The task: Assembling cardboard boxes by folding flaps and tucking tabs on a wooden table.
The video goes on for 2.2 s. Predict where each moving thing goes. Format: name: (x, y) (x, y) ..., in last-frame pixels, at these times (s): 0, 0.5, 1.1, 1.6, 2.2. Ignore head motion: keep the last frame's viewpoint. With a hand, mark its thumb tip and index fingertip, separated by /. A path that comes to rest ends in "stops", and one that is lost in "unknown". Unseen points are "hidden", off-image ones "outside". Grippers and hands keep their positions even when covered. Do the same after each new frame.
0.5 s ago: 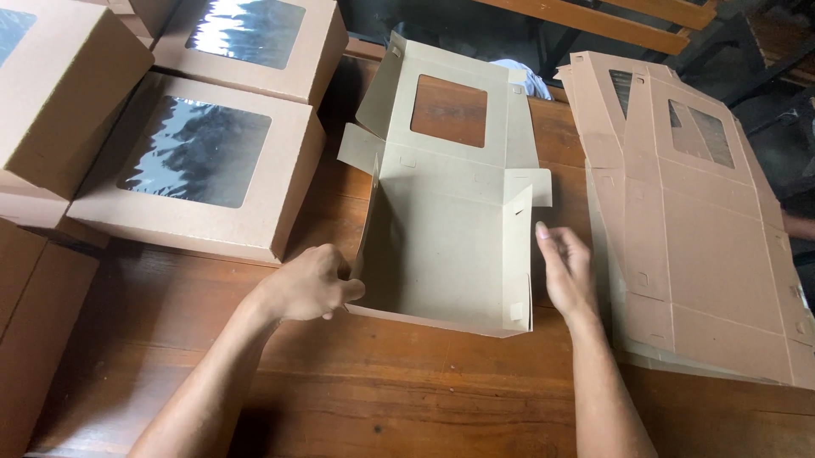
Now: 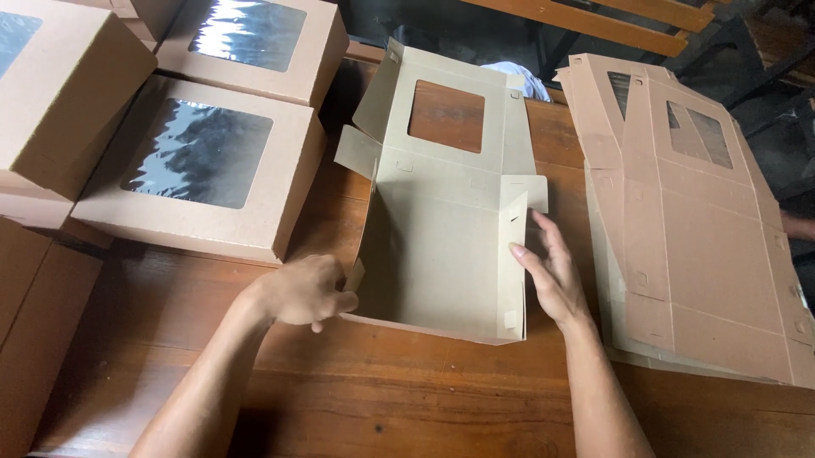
partly folded cardboard window box: (442, 204) (432, 210) (439, 218) (446, 239) (446, 240)
left hand: (352, 306)/(324, 325) (327, 333)/(313, 342) (358, 225)/(327, 279) (369, 233)/(350, 198) (352, 245)/(373, 185)
right hand: (515, 247)/(535, 213) (506, 261)/(514, 217) (527, 284)/(524, 212) (539, 238)/(565, 223) (523, 263)/(542, 200)

